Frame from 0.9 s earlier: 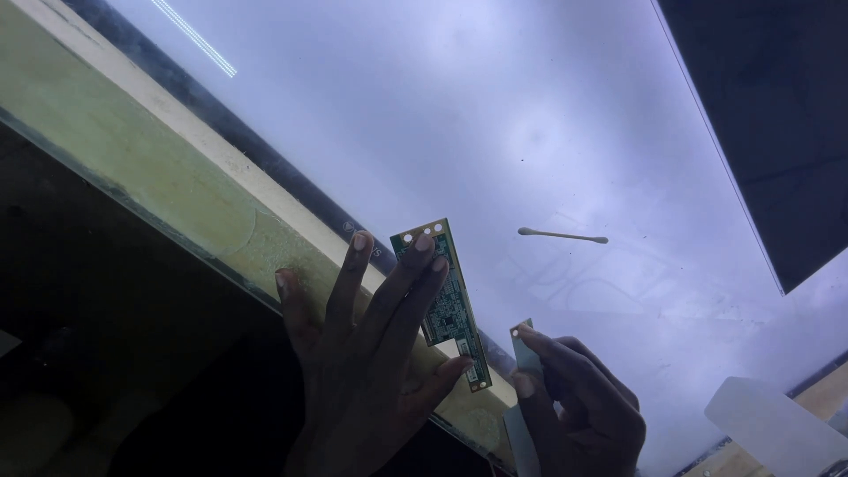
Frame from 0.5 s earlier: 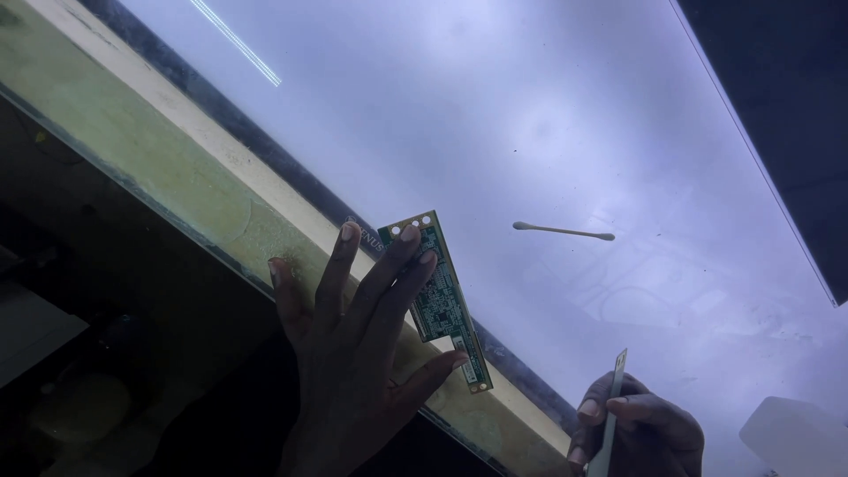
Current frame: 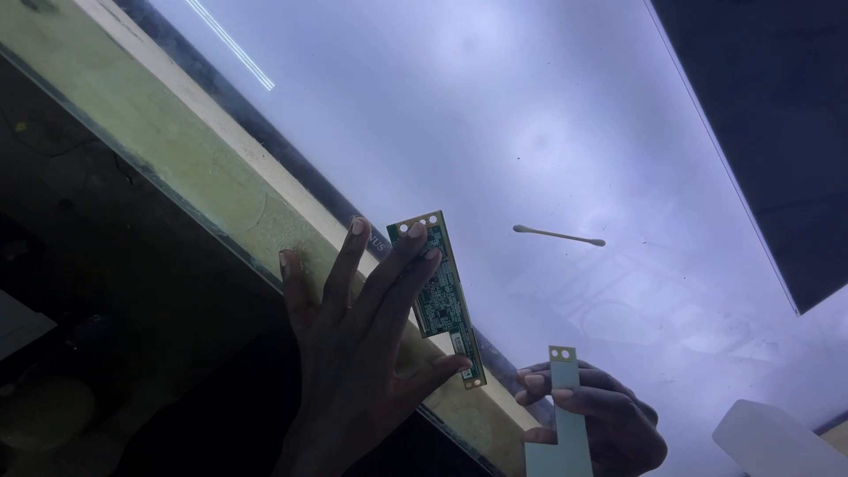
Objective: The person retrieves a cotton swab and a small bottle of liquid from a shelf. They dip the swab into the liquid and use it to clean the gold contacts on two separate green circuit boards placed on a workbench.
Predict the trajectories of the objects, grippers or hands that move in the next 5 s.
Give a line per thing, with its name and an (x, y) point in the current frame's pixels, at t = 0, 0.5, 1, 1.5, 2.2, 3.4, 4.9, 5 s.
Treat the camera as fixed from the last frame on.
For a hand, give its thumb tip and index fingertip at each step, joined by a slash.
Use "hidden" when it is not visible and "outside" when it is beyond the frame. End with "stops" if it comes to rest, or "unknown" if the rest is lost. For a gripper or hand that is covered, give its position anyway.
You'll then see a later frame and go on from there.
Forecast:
green circuit board: (567, 441) (550, 422) (549, 420) (516, 426) (510, 417) (505, 405) (495, 380) (496, 386)
right hand: (520, 437)/(559, 392) (496, 355)/(500, 347) (495, 375)/(485, 340) (480, 388)/(467, 357) (445, 359)/(453, 341) (463, 351)/(460, 325) (448, 332)/(451, 292) (446, 330)/(453, 290)

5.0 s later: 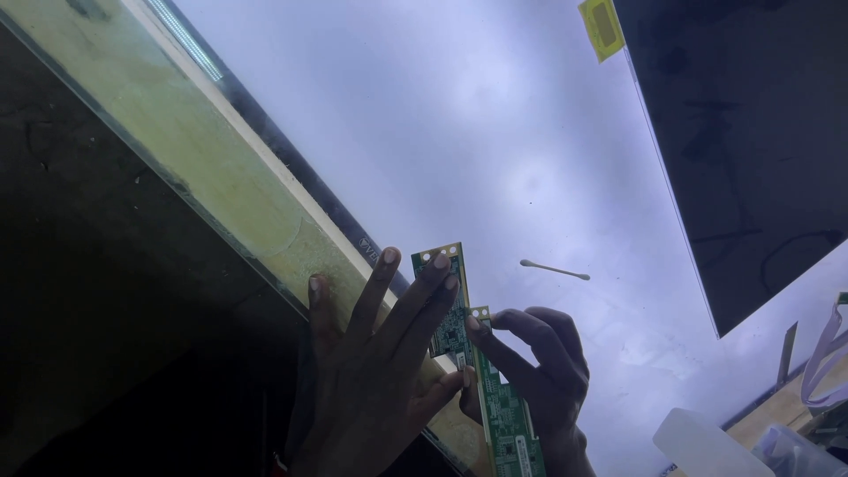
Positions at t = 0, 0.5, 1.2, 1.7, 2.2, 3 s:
green circuit board: (452, 327) (454, 328) (454, 332) (491, 429) (475, 430) hidden
green circuit board: (505, 405) (506, 421) (505, 411) (625, 467) outside hidden
left hand: (474, 369)/(453, 279) (474, 373)/(457, 284) (479, 379)/(459, 291) (512, 458)/(482, 323) (477, 431)/(497, 380) unknown
right hand: (466, 356)/(472, 319) (482, 358)/(477, 338) (474, 353)/(485, 325) outside outside unknown

